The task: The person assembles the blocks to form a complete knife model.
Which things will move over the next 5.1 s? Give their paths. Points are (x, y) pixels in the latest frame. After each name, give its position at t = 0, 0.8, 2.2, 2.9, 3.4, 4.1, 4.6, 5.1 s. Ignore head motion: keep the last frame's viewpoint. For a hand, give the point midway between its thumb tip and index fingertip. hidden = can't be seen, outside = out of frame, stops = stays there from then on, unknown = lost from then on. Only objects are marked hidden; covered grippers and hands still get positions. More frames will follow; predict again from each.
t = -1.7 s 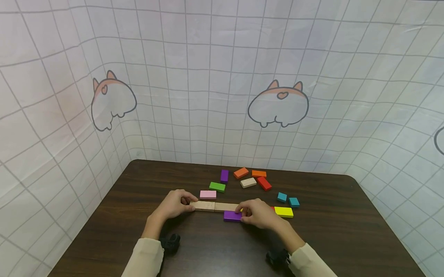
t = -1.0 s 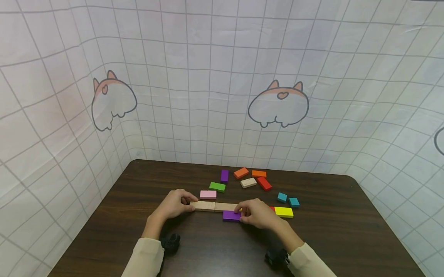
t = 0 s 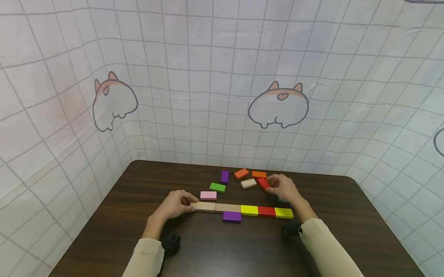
red rectangular block: (264, 184) (264, 185) (259, 220) (253, 220) (253, 219) stops
right hand: (264, 183) (263, 183) (258, 216) (254, 217) (255, 217) (253, 215) (253, 215) (254, 211)

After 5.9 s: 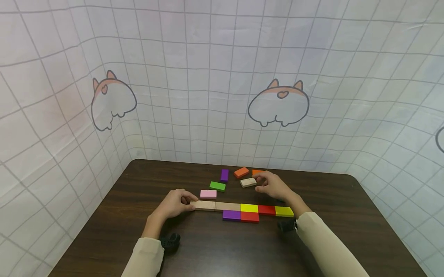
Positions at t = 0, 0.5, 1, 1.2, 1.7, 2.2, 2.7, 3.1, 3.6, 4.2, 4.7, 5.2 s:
short natural wood block: (248, 182) (248, 182) (245, 185) (246, 187) (254, 188) (270, 203) (275, 219) (272, 222) (273, 221) (271, 219) stops
right hand: (252, 181) (248, 179) (247, 183) (247, 184) (255, 188) (271, 202) (275, 215) (274, 217) (273, 218) (272, 217) stops

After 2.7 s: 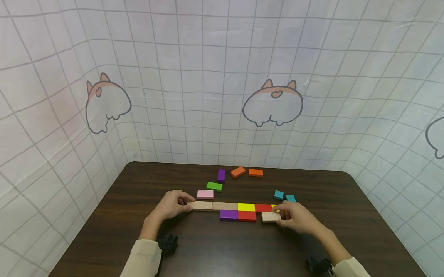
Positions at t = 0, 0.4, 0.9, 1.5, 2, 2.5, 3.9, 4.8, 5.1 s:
right hand: (271, 213) (270, 216) (270, 217) (268, 216) (267, 214) (266, 214) (287, 193) (287, 197) (288, 197)

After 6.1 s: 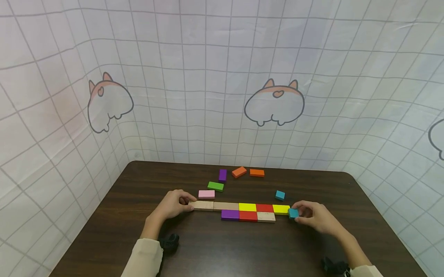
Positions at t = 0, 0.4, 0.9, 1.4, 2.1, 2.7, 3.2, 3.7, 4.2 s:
small teal square block: (293, 213) (287, 219) (283, 220) (282, 219) stops
right hand: (290, 211) (283, 216) (281, 217) (280, 217) (278, 215) (277, 213) (261, 197) (233, 190) (222, 187)

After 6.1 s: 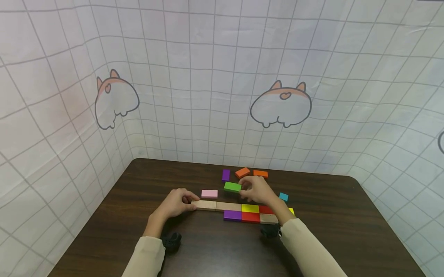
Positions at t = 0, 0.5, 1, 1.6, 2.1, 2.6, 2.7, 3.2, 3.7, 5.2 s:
green rectangular block: (232, 187) (245, 203) (247, 221) (243, 227) (242, 228) (240, 228) (240, 227) (238, 227) (234, 225) (233, 224)
right hand: (238, 187) (251, 202) (253, 219) (249, 225) (248, 226) (246, 225) (246, 225) (243, 225) (238, 222) (255, 186)

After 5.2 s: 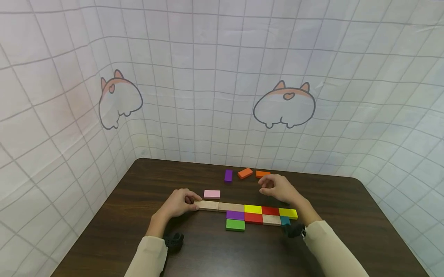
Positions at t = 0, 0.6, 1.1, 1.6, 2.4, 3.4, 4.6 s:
orange rectangular block: (263, 174) (263, 174) (263, 175) (261, 180) (264, 189) (270, 220) (260, 227)
right hand: (258, 186) (263, 174) (262, 174) (261, 179) (264, 188) (269, 217) (261, 224)

